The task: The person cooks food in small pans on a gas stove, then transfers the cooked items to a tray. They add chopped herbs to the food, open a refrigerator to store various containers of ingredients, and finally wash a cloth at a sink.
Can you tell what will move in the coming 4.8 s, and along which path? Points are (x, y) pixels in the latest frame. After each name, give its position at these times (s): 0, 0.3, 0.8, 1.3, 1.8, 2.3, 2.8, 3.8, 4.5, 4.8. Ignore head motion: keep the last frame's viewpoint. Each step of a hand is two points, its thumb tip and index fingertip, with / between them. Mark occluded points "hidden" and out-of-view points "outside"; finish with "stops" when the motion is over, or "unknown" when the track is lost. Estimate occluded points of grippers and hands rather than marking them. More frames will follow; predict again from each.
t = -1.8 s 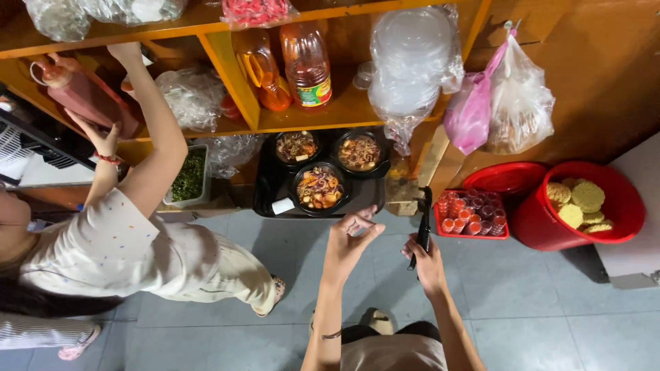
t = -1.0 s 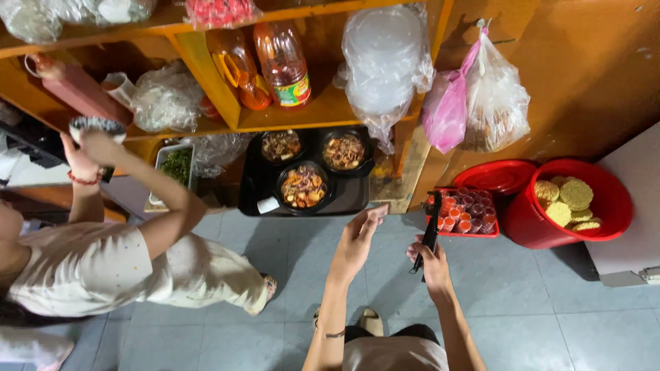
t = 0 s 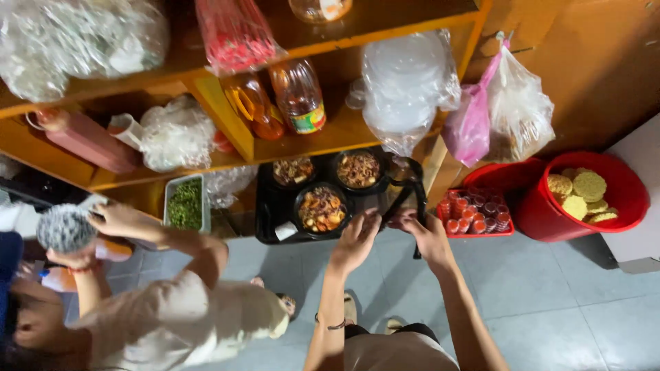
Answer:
black pot gripper tongs: (406, 196) (359, 154) (333, 114) (336, 128) stops
left hand: (377, 219)/(375, 209) (335, 194)/(336, 185) (295, 168)/(296, 160) (296, 186)/(298, 181) (260, 194)/(267, 187) (187, 208)/(194, 201) (93, 203)/(102, 192) (109, 192)/(121, 186) (166, 187)/(180, 183) (183, 191)/(195, 187)
right hand: (407, 219)/(404, 217) (361, 174)/(357, 171) (333, 110)/(333, 119) (331, 141)/(342, 124) (311, 198)/(305, 193) (206, 227)/(202, 212) (198, 222)/(194, 216) (178, 209)/(177, 207) (323, 194)/(325, 190) (313, 188)/(316, 184)

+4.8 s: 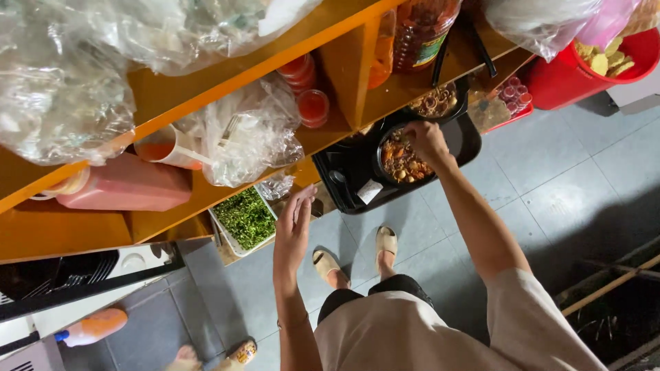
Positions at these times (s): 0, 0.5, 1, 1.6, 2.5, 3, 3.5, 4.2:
left hand: (308, 201)/(313, 188) (324, 193)/(330, 180) (327, 194)/(332, 182) (331, 196)/(337, 182) (353, 191)/(359, 176) (304, 218)/(308, 201) (211, 255)/(215, 237) (188, 254)/(193, 237)
right hand: (407, 134)/(407, 128) (425, 157)/(420, 152) (412, 165)/(405, 161) (435, 160)/(427, 152) (424, 165)/(416, 158) (316, 194)/(312, 187) (248, 218)/(236, 205) (229, 208)/(229, 202)

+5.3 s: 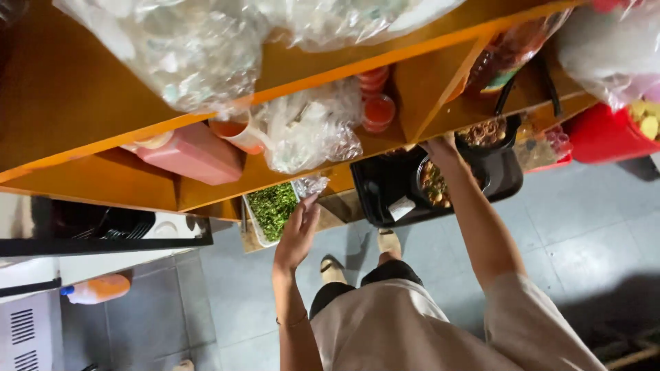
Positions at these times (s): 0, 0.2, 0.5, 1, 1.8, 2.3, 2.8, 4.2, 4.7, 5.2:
handful of chopped green herbs: hidden hidden hidden hidden hidden hidden (264, 204) (405, 186) (454, 164) hidden
left hand: (316, 210)/(317, 197) (336, 196)/(334, 183) (354, 201)/(351, 192) (350, 191)/(343, 180) (340, 197)/(334, 183) (279, 233)/(280, 220) (216, 267)/(216, 253) (362, 220)/(361, 207) (429, 192)/(420, 183) (427, 201)/(417, 189)
right hand: (421, 118)/(422, 112) (424, 111)/(425, 103) (419, 105)/(418, 94) (410, 110)/(409, 96) (404, 129)/(405, 111) (276, 205)/(271, 196) (268, 210)/(260, 205) (417, 188)/(413, 184) (470, 161)/(464, 157) (486, 116)/(482, 110)

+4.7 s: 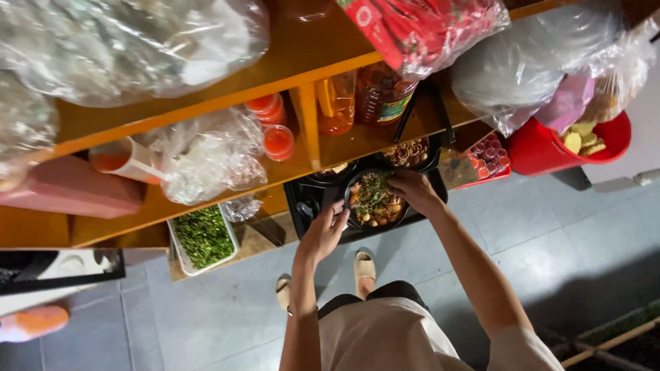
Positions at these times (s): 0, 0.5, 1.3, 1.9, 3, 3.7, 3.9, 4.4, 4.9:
handful of chopped green herbs: (382, 181) hidden hidden (418, 148) (418, 148) (418, 148) (418, 148) hidden hidden
left hand: (346, 211)/(342, 202) (348, 219)/(341, 208) (361, 196)/(354, 191) (373, 200)/(370, 189) (395, 198)/(386, 191) (508, 226)/(500, 218) (611, 286)/(601, 276) outside outside
right hand: (394, 178)/(390, 175) (412, 135)/(409, 129) (439, 140)/(436, 126) (432, 114)/(433, 97) (391, 178)/(387, 176) (488, 236)/(485, 236) (615, 326)/(600, 316) outside outside

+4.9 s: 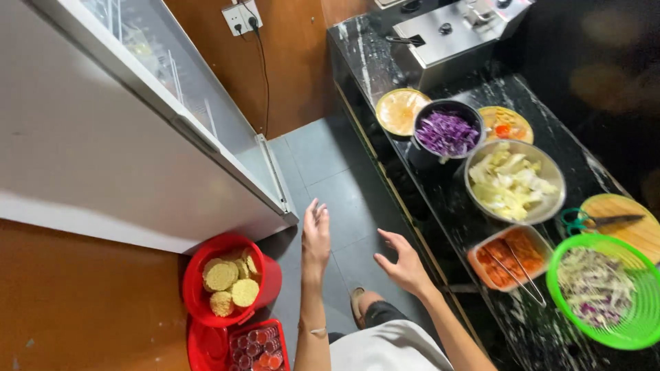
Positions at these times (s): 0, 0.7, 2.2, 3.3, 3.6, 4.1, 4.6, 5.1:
glass refrigerator door: (175, 88) (124, 42) (288, 35) (251, 117) stops
plastic-covered jug of red sauce: hidden (152, 83) (152, 83) (152, 84) (151, 74) (208, 59) (260, 137) (221, 176)
left hand: (323, 212)/(316, 200) (159, 118)/(131, 131) (233, 66)/(206, 71) (186, 100)/(179, 118) (198, 133)/(197, 149) (223, 99)/(220, 105) (266, 145)/(266, 150) (238, 177)/(229, 187)
right hand: (376, 259)/(379, 229) (192, 131)/(180, 81) (314, 23)/(318, 10) (157, 81)/(157, 82) (162, 53)/(154, 64) (245, 31)/(234, 51) (274, 109)/(272, 123) (234, 165)/(235, 175)

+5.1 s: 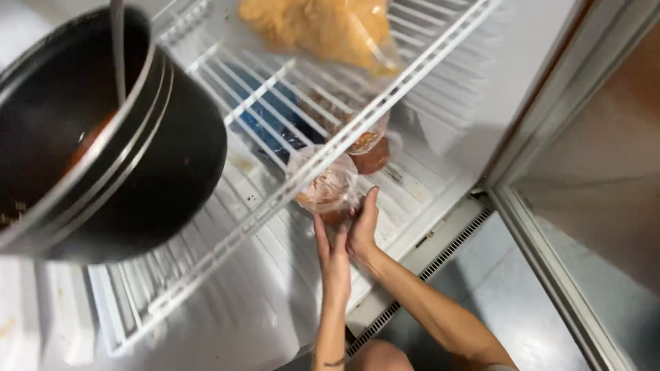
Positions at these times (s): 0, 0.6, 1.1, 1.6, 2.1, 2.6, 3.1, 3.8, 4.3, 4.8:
plastic-covered jug of red sauce: (325, 185) (306, 156) (306, 162) (305, 163) (302, 156) (277, 129) hidden hidden hidden hidden
blue plastic container: (263, 115) (263, 115) (284, 118) (281, 126) (241, 178) (227, 179) hidden hidden hidden hidden
left hand: (340, 226)/(316, 213) (315, 185)/(302, 169) (268, 150)/(265, 148) (250, 170)/(247, 168) (276, 191)/(257, 205) (302, 159)/(286, 151) (509, 124)/(508, 119) unknown
right hand: (377, 191)/(355, 205) (322, 171)/(330, 161) (323, 177)/(338, 166) (322, 180)/(337, 169) (318, 171)/(327, 155) (300, 161)/(301, 134) (491, 139)/(562, 109) unknown

